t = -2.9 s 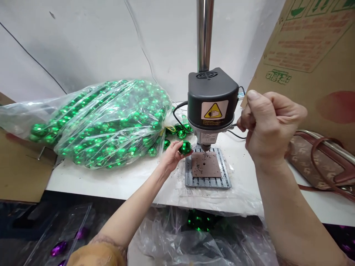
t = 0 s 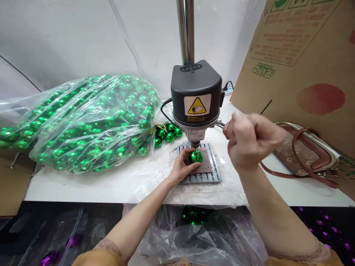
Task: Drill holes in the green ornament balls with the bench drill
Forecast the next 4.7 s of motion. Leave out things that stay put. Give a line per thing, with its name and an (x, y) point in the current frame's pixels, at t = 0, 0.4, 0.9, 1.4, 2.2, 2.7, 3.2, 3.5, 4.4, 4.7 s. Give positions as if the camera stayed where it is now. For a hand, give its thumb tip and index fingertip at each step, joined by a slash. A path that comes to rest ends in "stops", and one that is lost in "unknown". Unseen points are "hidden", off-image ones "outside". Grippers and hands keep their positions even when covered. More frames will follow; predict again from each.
green ornament ball: (196, 157) (203, 231) hidden hidden hidden hidden hidden hidden hidden hidden
green ornament ball: (170, 137) (170, 137) (172, 136) (189, 154) (194, 155) (197, 157) (197, 157) (197, 157) (195, 157) (204, 219)
left hand: (201, 162)/(194, 151) (204, 228)/(203, 202) (179, 141)/(175, 134) (191, 155)/(189, 147) (198, 159)/(192, 146) (202, 163)/(196, 149) (202, 164)/(195, 149) (202, 163)/(195, 150) (202, 162)/(193, 150) (211, 228)/(210, 206)
right hand: (233, 116)/(241, 143) (234, 92)/(241, 123) (235, 93)/(242, 124) (235, 92)/(242, 123) (239, 94)/(245, 124) (233, 90)/(240, 122) (238, 116)/(244, 144) (236, 126)/(246, 150) (231, 98)/(239, 128) (232, 88)/(241, 118)

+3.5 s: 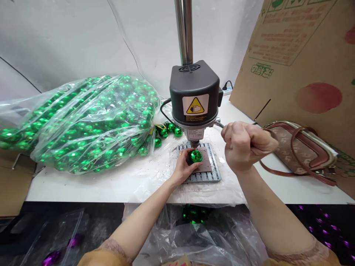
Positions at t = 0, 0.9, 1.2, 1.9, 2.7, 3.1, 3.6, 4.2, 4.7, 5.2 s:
green ornament ball: (196, 156) (195, 157) (203, 216) hidden hidden hidden hidden hidden hidden hidden
green ornament ball: (178, 132) (178, 132) (178, 132) (177, 132) (182, 150) (190, 152) (196, 157) stops
metal drill feed lever: (222, 126) (222, 122) (222, 120) (219, 120) (222, 121) (223, 120) (223, 120) (221, 127) (222, 129) (221, 125)
left hand: (201, 163)/(194, 149) (201, 161)/(192, 150) (211, 227)/(210, 205) (182, 136)/(180, 129) (179, 148)/(179, 143) (190, 152)/(186, 146) (198, 163)/(194, 149) stops
right hand: (234, 126)/(243, 149) (228, 98)/(236, 127) (228, 88)/(238, 117) (231, 89)/(235, 119) (231, 88)/(238, 119) (234, 87)/(241, 119) (232, 88)/(241, 119) (235, 118)/(242, 144) (232, 134)/(241, 153) (234, 107)/(240, 135)

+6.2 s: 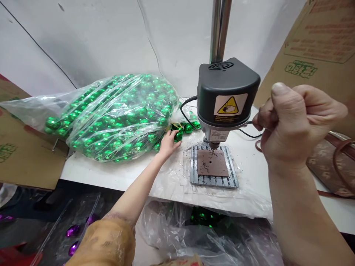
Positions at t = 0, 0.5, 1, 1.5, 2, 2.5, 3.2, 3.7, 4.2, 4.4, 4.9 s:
green ornament ball: (177, 135) (203, 152) (210, 155) (215, 158) (214, 158) (214, 158) (212, 157) (200, 227) hidden hidden hidden
green ornament ball: (180, 131) (180, 131) (180, 131) (180, 131) (180, 131) (180, 131) (180, 131) (180, 131) (179, 129) (181, 131) (196, 149)
metal drill feed lever: (254, 122) (256, 122) (258, 122) (258, 123) (256, 128) (253, 130) (255, 124) (253, 124) (252, 124) (251, 124) (254, 124)
left hand: (182, 142)/(181, 133) (205, 152)/(199, 145) (212, 160)/(206, 149) (219, 163)/(210, 152) (219, 163)/(210, 152) (219, 163)/(210, 152) (218, 163)/(209, 153) (211, 236)/(212, 222) (184, 133)/(186, 128) (185, 132)/(185, 128) (196, 148)/(192, 141)
right hand: (276, 88)/(276, 121) (276, 89)/(277, 122) (280, 86)/(280, 123) (282, 87)/(281, 123) (277, 115)/(278, 146) (271, 134)/(275, 158) (275, 105)/(277, 136) unknown

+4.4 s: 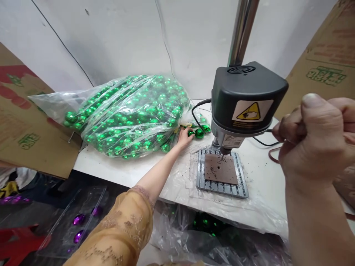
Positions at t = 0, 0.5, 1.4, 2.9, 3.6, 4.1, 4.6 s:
green ornament ball: (190, 132) (205, 152) (220, 161) (223, 163) (222, 164) (224, 231) hidden
green ornament ball: (199, 133) (199, 133) (199, 133) (199, 133) (199, 133) (199, 133) (207, 142)
metal drill feed lever: (273, 131) (276, 132) (281, 131) (273, 137) (282, 131) (279, 128) (280, 127)
left hand: (194, 134)/(193, 130) (204, 151)/(201, 144) (225, 169)/(219, 154) (227, 168)/(219, 156) (227, 170)/(218, 158) (213, 181)/(215, 173) unknown
right hand: (306, 98)/(308, 133) (309, 101)/(304, 137) (311, 99)/(310, 137) (290, 147)/(296, 173) (302, 100)/(304, 137) (304, 90)/(309, 127) (308, 90)/(312, 128)

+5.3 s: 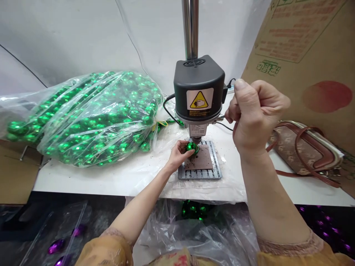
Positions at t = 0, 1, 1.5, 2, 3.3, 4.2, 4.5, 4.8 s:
green ornament ball: (192, 149) (198, 153) (197, 154) (196, 153) hidden hidden hidden hidden
green ornament ball: (181, 123) (181, 123) (181, 123) (181, 123) hidden (187, 146) (192, 148) (197, 151)
metal drill feed lever: (226, 116) (225, 122) (225, 125) hidden (222, 115) (225, 117) stops
left hand: (195, 150)/(189, 143) (202, 161)/(195, 147) stops
right hand: (240, 81)/(245, 113) (239, 109)/(244, 137) (236, 129)/(243, 149) unknown

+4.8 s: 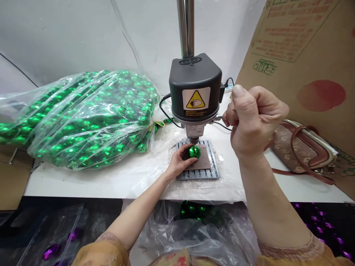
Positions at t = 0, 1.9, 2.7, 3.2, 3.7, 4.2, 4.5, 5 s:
green ornament ball: hidden hidden hidden hidden hidden (167, 134) (174, 146) (179, 153)
left hand: (197, 158)/(193, 145) (200, 160)/(192, 148) (171, 152)/(176, 148) unknown
right hand: (238, 88)/(244, 119) (235, 107)/(242, 135) (233, 83)/(237, 112) (233, 83)/(238, 113) (233, 85)/(239, 115) (234, 85)/(239, 116) (234, 85)/(241, 115) (235, 83)/(242, 116)

